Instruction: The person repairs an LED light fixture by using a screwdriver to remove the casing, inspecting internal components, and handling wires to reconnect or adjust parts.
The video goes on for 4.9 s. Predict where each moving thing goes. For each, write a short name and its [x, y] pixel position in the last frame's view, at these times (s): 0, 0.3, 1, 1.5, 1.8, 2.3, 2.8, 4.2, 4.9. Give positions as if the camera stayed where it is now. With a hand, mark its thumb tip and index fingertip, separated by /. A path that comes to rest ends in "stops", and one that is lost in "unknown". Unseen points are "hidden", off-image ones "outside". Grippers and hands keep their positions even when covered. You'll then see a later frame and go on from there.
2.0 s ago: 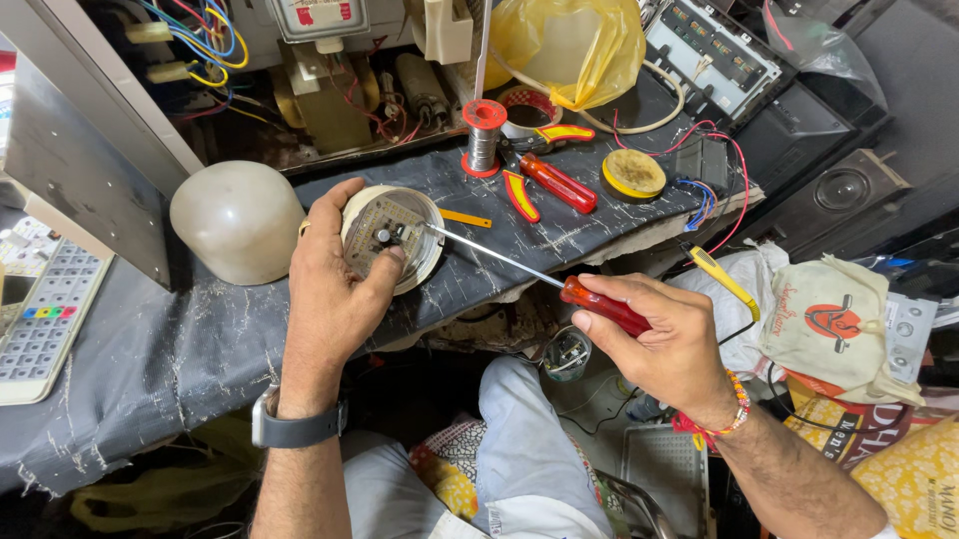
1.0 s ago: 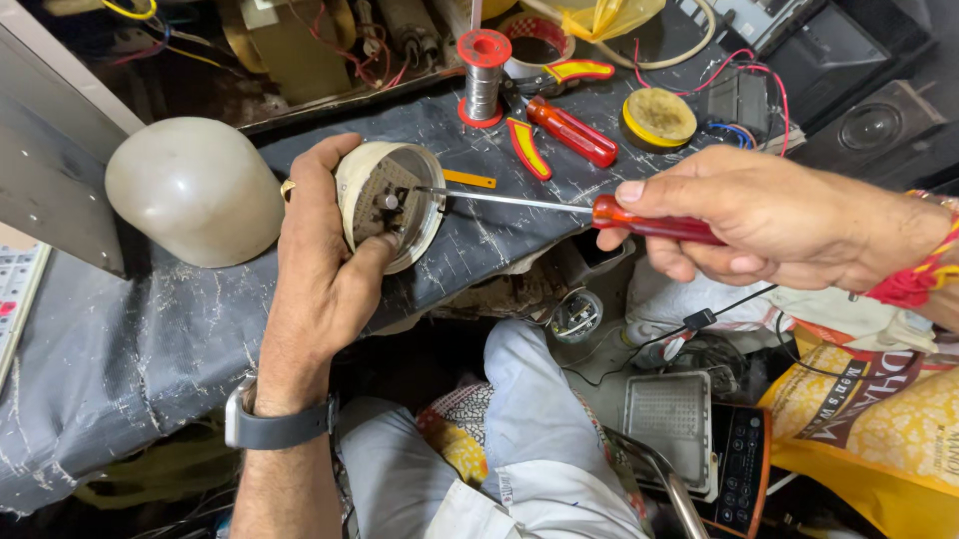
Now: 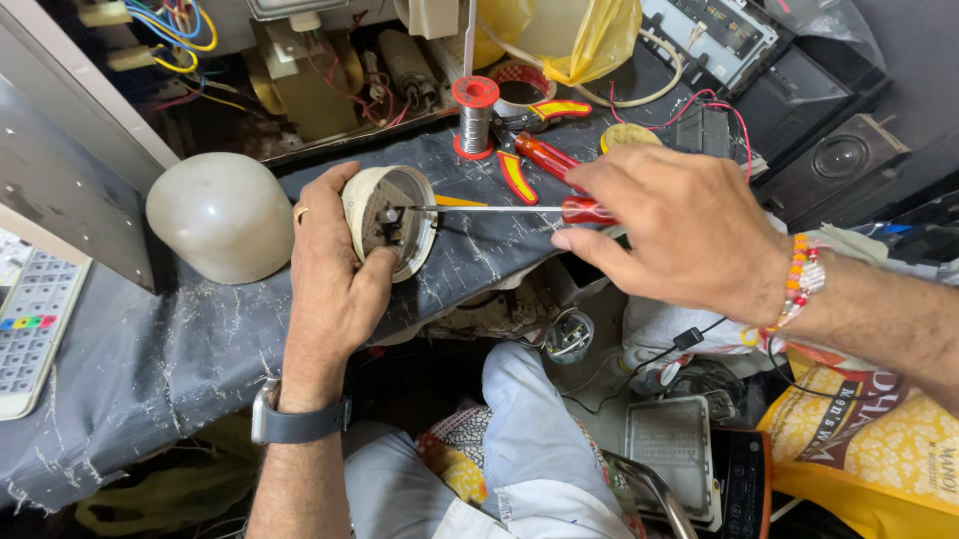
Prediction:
round white LED bulb housing: [390, 222] [391, 221] [390, 220] [386, 222] [388, 222] [387, 223] [385, 223] [383, 231] [371, 232]
square LED circuit board: [391, 219] [390, 218] [390, 217] [386, 219] [388, 219] [387, 220] [385, 220] [380, 227] [375, 236]
long red-handled screwdriver: [563, 210] [559, 205] [565, 193] [565, 226] [574, 187] [627, 224] hidden [557, 144] [528, 109]
left hand: [377, 253]/[350, 167] [377, 253]/[348, 167] [381, 251]/[348, 168] [380, 253]/[346, 168] [381, 256]/[349, 168] [380, 254]/[348, 169] [376, 253]/[345, 167] [329, 195]/[350, 169] [333, 203]/[350, 172]
right hand: [574, 229]/[586, 194] [580, 220]/[584, 197] [524, 205]/[538, 206] [475, 226]/[483, 220] [466, 206]/[475, 208] [551, 213]/[530, 191] [553, 223]/[490, 182] [581, 180]/[542, 161] [391, 247]/[393, 218]

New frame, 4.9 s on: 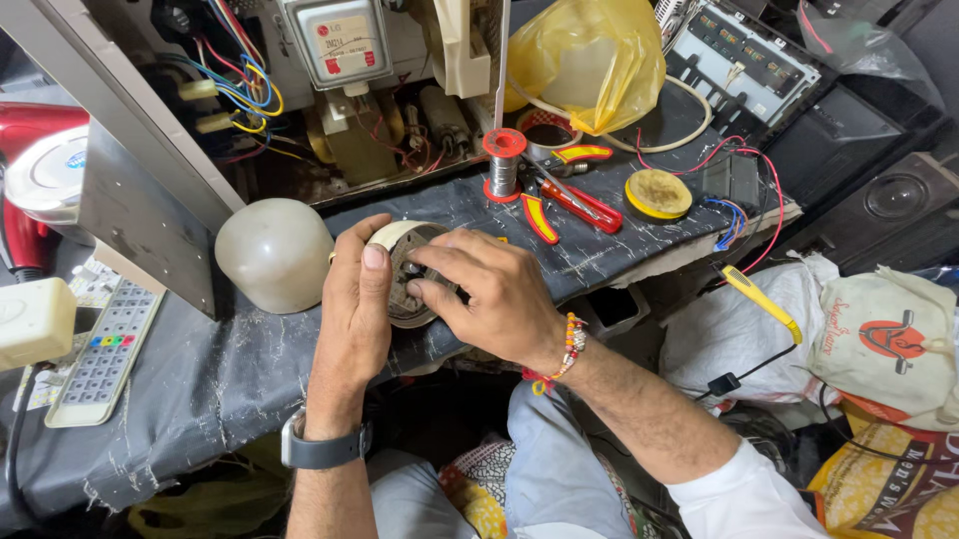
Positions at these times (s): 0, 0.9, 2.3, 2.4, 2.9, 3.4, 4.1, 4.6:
round white LED bulb housing: [405, 269] [436, 387] outside outside outside outside stops
square LED circuit board: [408, 273] [431, 385] outside outside outside outside stops
left hand: [373, 246]/[388, 219] [338, 365]/[401, 321] outside/[459, 514] outside/[461, 516] outside outside outside outside
right hand: [421, 282]/[423, 257] [471, 438]/[489, 303] outside/[476, 496] outside/[472, 495] outside/[486, 495] outside/[481, 503] outside/[475, 509] outside/[473, 508]

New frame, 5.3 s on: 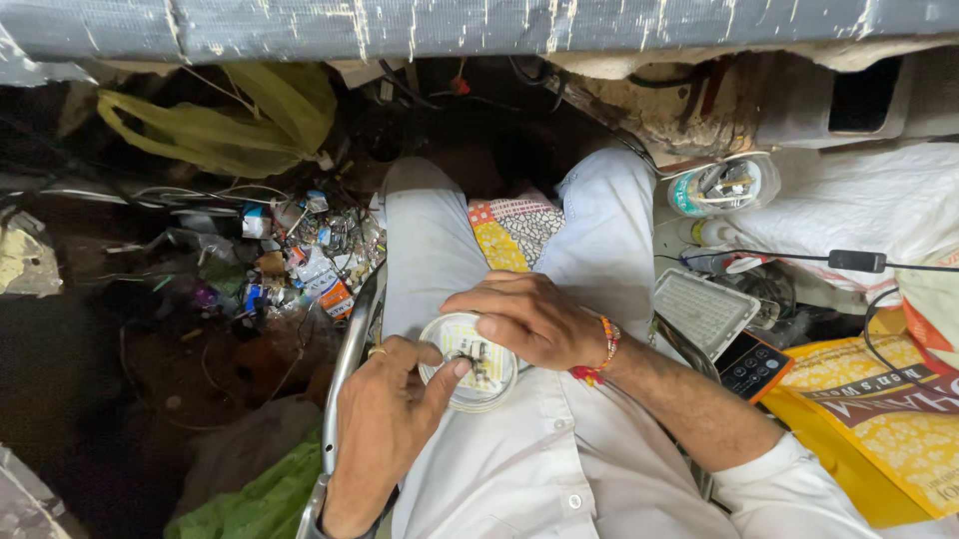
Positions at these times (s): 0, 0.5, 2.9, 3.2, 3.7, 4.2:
yellow soldering iron: hidden hidden hidden [718, 375] [621, 376] [623, 374]
left hand: [462, 368]/[436, 360] [455, 381]/[447, 359] [465, 379]/[458, 354] stops
right hand: [485, 325]/[457, 299] [459, 326]/[440, 316] [914, 301]/[930, 280] [689, 375]/[693, 346] [582, 379]/[587, 362] [584, 377]/[592, 361]

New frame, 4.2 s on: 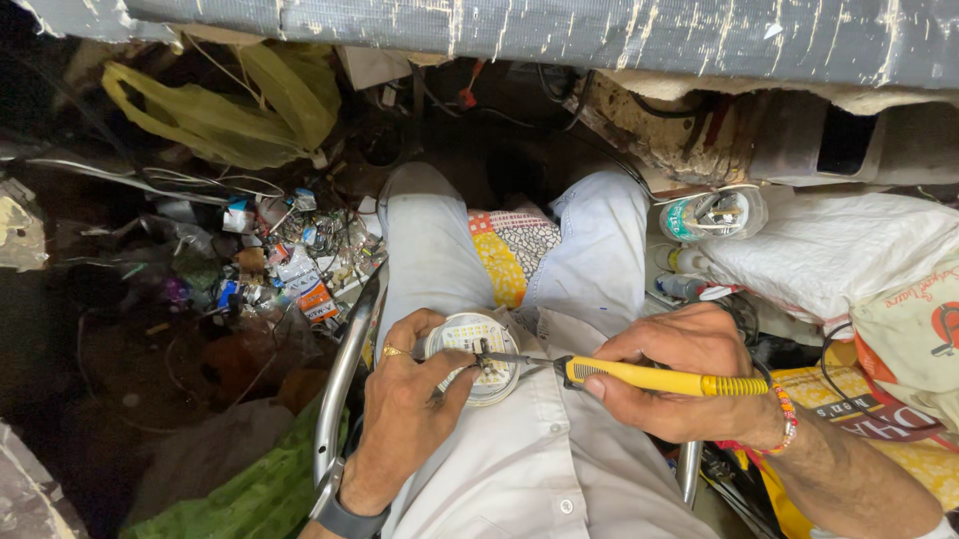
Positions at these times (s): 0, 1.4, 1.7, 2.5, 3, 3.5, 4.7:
yellow soldering iron: [634, 376] [616, 416] [638, 378] [647, 390] [650, 373] [635, 385] [643, 356]
right hand: [596, 378]/[605, 363] [583, 413]/[595, 402] [598, 379]/[607, 364] [606, 392]/[613, 380] [610, 380]/[620, 365] [597, 390]/[603, 376] [608, 365]/[615, 350]

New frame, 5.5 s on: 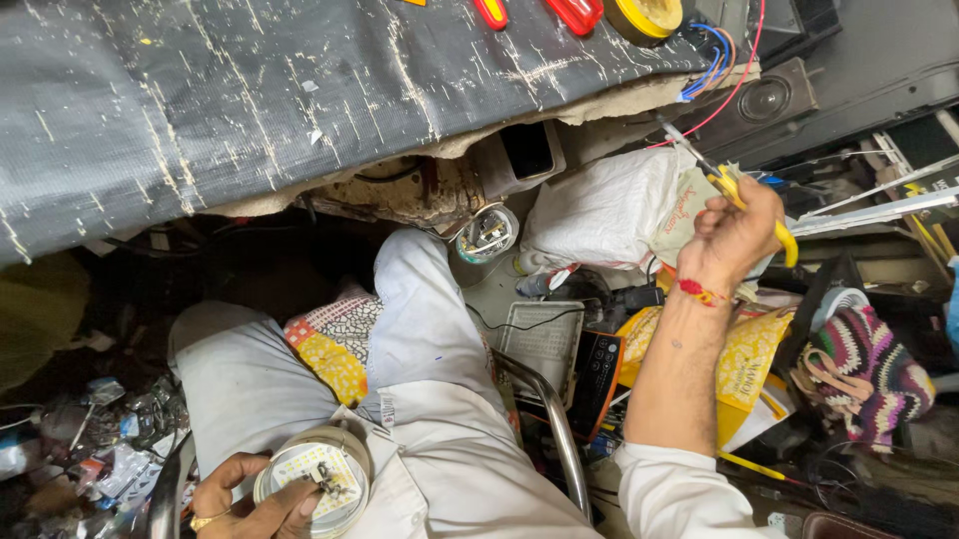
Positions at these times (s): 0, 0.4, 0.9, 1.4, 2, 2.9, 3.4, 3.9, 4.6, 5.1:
yellow soldering iron: [731, 189] [658, 144] stops
left hand: [315, 496]/[301, 477] [309, 503]/[310, 490] [314, 504]/[317, 491] [320, 508]/[309, 487] [321, 506]/[312, 487] [315, 515]/[307, 492] [309, 500]/[299, 494] [316, 499]/[306, 492] [312, 510]/[295, 503] [311, 527]/[302, 492]
right hand: [752, 179]/[745, 183] [621, 168]/[593, 186] [339, 464]/[295, 436] [331, 462]/[300, 433] [335, 458]/[301, 431] [336, 449]/[304, 424] stops

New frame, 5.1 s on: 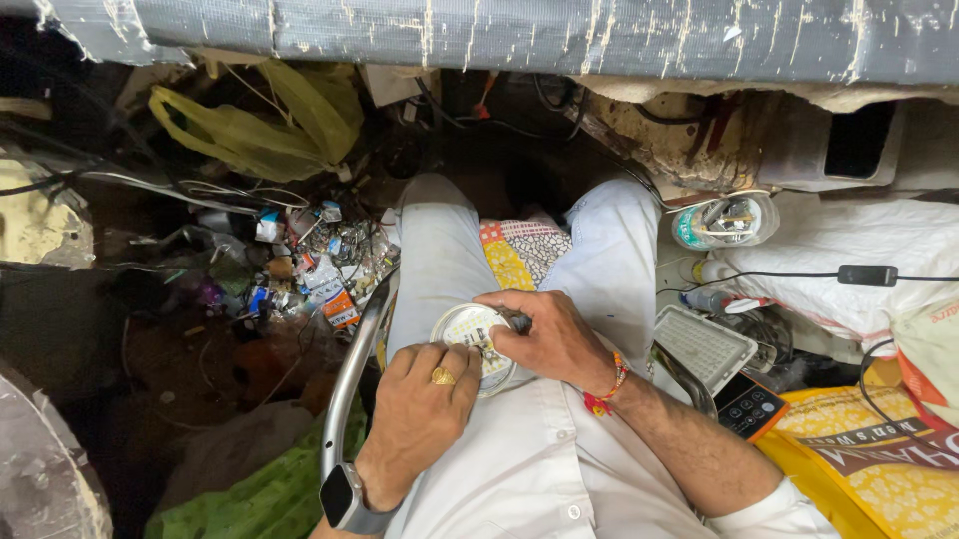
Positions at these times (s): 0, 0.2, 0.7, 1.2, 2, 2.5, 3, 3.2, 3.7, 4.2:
round white LED bulb housing: [475, 349] [475, 349] [488, 345] [508, 332] [506, 336] [507, 344] [512, 344] [516, 343] [521, 342] [521, 331]
square LED circuit board: [479, 346] [479, 345] [490, 343] [506, 330] [507, 338] [508, 350] [513, 350] [517, 351] [521, 350] [637, 310]
left hand: [467, 383]/[473, 353] [469, 380]/[473, 352] [505, 405]/[459, 294] [523, 393]/[487, 280] [525, 392]/[492, 306] [528, 398]/[505, 324] [524, 403]/[519, 307] [522, 401]/[517, 308] [529, 401]/[525, 320] [527, 393]/[521, 312]
right hand: [500, 330]/[481, 302] [499, 330]/[479, 302] [515, 326]/[504, 294] [529, 345]/[531, 336] [533, 359]/[536, 330] [526, 332]/[528, 317] [537, 333]/[537, 320] [540, 338]/[531, 328] [542, 334]/[522, 339] [670, 304]/[652, 288]

